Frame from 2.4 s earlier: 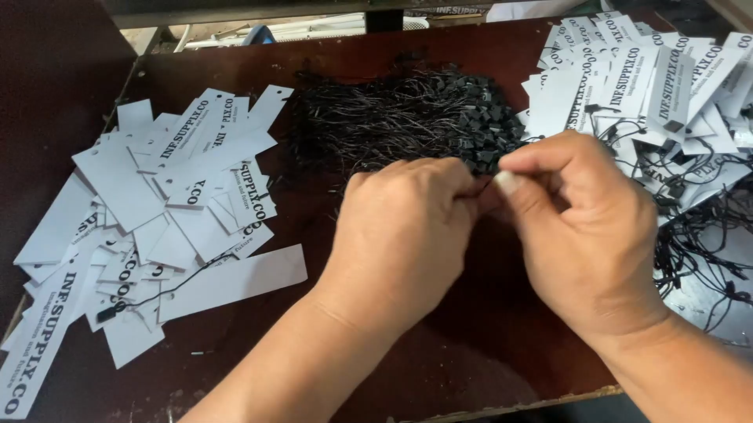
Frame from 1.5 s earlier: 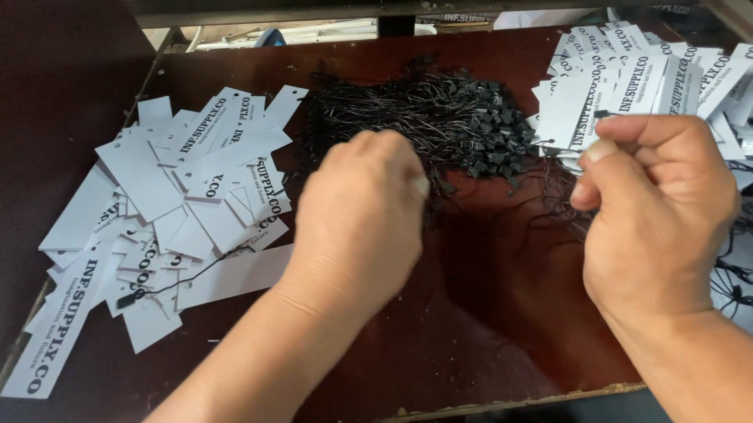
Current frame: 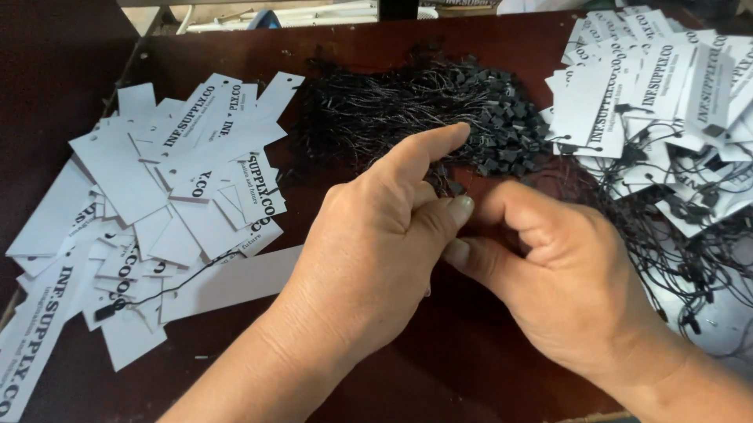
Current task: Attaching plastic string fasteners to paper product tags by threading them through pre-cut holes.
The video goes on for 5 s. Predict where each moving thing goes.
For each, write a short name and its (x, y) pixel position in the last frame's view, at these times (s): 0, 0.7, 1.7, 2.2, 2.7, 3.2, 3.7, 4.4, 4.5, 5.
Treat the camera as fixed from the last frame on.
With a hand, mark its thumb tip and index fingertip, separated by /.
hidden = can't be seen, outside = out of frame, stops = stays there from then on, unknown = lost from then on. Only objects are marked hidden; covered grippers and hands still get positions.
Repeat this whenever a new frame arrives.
white paper tag: (221, 149) (221, 149) (221, 149) (221, 149) (231, 142) (310, 112) (389, 173) (407, 164) (407, 167) (477, 140)
black string fastener: (465, 233) (465, 223) (493, 204) (488, 213) (481, 214) (483, 208) (477, 200) (471, 212) (466, 208) (457, 218)
left hand: (458, 201)/(464, 131) (180, 227)/(201, 212) (91, 125)/(73, 123) (192, 185)/(168, 166) (235, 155)/(192, 135) (325, 157)/(317, 134) (441, 187)/(436, 251) (455, 196)/(462, 224) (449, 236)/(462, 230) (447, 214)/(448, 239)
right hand: (448, 249)/(457, 248) (474, 220)/(471, 223) (502, 197)/(494, 219) (492, 196)/(481, 196) (487, 198)/(477, 210) (483, 193)/(479, 214) (489, 199)/(481, 217) (463, 211)/(460, 225) (464, 212)/(464, 222) (458, 227)/(453, 242)

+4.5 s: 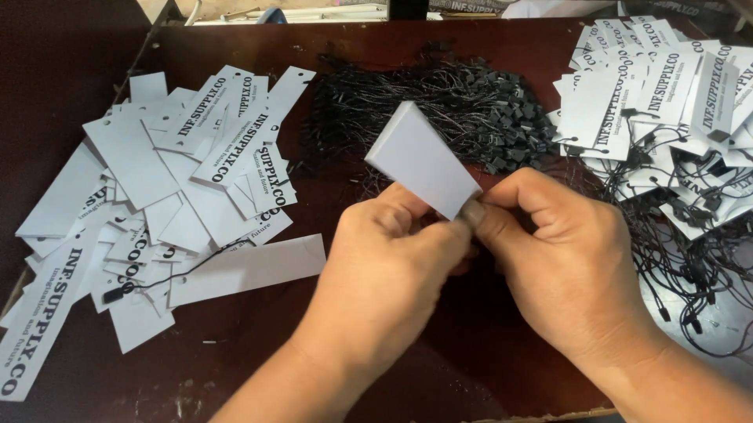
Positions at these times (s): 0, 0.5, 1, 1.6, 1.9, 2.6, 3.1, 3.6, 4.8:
white paper tag: (424, 161) (495, 137) (529, 127) (591, 98) (575, 96) (698, 62) (731, 63) (726, 97) (726, 97)
black string fastener: (476, 206) (469, 213) (450, 213) (495, 202) (492, 211) (582, 197) (652, 172) hidden hidden
left hand: (463, 229)/(477, 223) (460, 210)/(460, 234) (422, 184)/(430, 215) (402, 196)/(396, 213) (469, 243)/(458, 253) (448, 234)/(442, 258) (466, 247)/(475, 245) (462, 243)/(471, 247) (460, 248)/(473, 259)
right hand: (475, 210)/(474, 218) (470, 223)/(464, 237) (491, 205)/(484, 238) (533, 175)/(524, 212) (528, 180)/(530, 197) (621, 141)/(619, 165) (697, 128)/(706, 99) (628, 142)/(624, 117) (506, 191)/(507, 205)

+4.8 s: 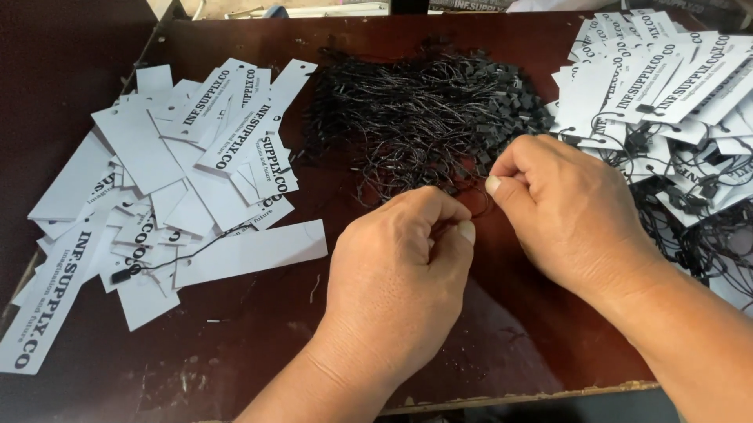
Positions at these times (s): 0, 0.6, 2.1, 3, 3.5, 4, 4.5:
black string fastener: (482, 182) (488, 178) (501, 161) (552, 148) (554, 138) (566, 135) (585, 129)
left hand: (454, 230)/(468, 242) (456, 230)/(467, 241) (476, 145)/(486, 157) (457, 176)/(452, 184) (441, 164)/(457, 111) (452, 145)/(461, 164) (431, 122)/(436, 130)
right hand: (502, 179)/(504, 193) (503, 166)/(522, 187) (512, 172)/(504, 179) (572, 138)/(562, 127) (565, 137)/(571, 129) (592, 122)/(599, 120) (613, 116)/(625, 107)

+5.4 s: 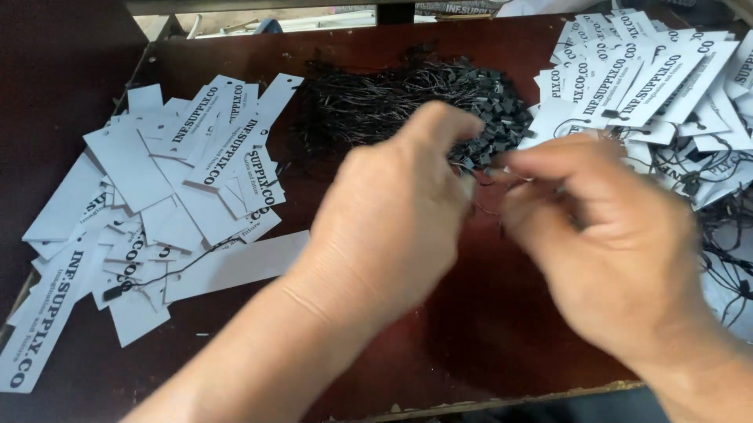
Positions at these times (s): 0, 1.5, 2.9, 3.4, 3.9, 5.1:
white paper tag: (226, 154) (289, 152) (453, 209) (446, 267) (451, 216) (470, 300)
black string fastener: (488, 188) (461, 233) (481, 188) (470, 195) stops
left hand: (455, 177)/(470, 135) (240, 175)/(275, 140) (443, 242)/(496, 204) (450, 226)/(479, 212) (451, 237)/(468, 238) (449, 209)/(437, 218)
right hand: (516, 196)/(509, 164) (464, 222)/(465, 235) (486, 188)/(483, 202) (480, 202)/(484, 209) (477, 208)/(471, 218) (485, 224)/(453, 217)

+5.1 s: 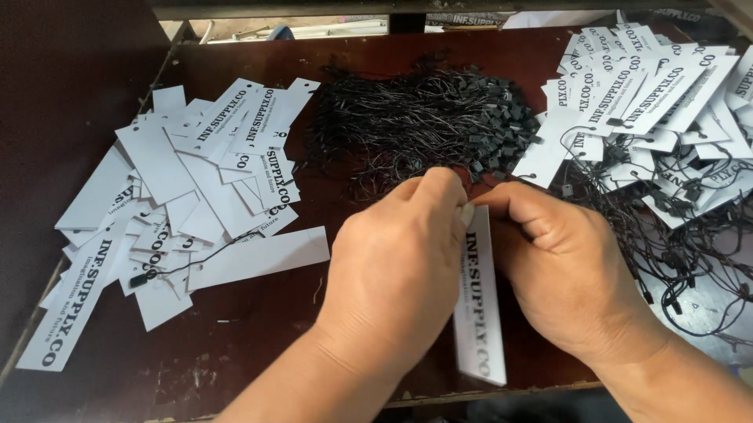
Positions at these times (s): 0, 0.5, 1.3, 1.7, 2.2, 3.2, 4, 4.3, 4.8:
white paper tag: (479, 294) (600, 138) (682, 46) (658, 88) stops
black string fastener: (473, 200) (477, 198) (620, 145) (613, 145) hidden hidden hidden hidden hidden
black string fastener: hidden hidden hidden hidden hidden (431, 233) (434, 234) (432, 242) (445, 225)
left hand: (458, 209)/(446, 218) (450, 192)/(451, 217) (401, 238)/(389, 258) (389, 244)/(388, 257) (381, 236)/(380, 242) (401, 242)/(388, 247) (401, 246)/(386, 256) (409, 246)/(396, 251) (432, 273)/(413, 264)
right hand: (492, 225)/(461, 218) (520, 186)/(484, 186) (685, 84)/(669, 92) (692, 75)/(730, 35) (453, 239)/(436, 207) (446, 232)/(448, 233) (443, 234)/(457, 239) (439, 245)/(453, 247) (467, 220)/(471, 229)

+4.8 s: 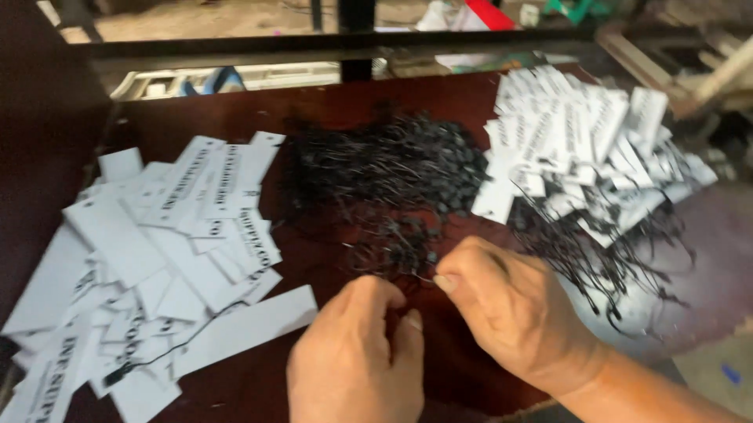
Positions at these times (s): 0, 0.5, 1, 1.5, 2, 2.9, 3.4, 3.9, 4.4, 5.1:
white paper tag: (118, 239) (118, 239) (118, 239) (118, 239) (118, 239) (104, 203) (136, 203) (280, 242) (425, 270) (423, 286)
black string fastener: (424, 278) (449, 275) (576, 208) (435, 250) (421, 274) (423, 270) (416, 280) (423, 268) (432, 249) (440, 244)
left hand: (411, 317)/(392, 310) (444, 292)/(446, 270) (358, 235)/(359, 242) (434, 244)/(425, 195) (416, 261)/(413, 208) (158, 212)/(74, 249) (116, 223)/(112, 225) (244, 272)/(248, 229) (419, 321)/(442, 274) (412, 340)/(434, 251)
right hand: (444, 274)/(446, 279) (474, 269)/(466, 256) (605, 212)/(595, 192) (456, 277)/(436, 228) (417, 292)/(416, 305) (433, 264)/(436, 280) (427, 274)/(434, 287) (435, 262)/(435, 275) (440, 259)/(438, 271) (449, 249)/(449, 266)

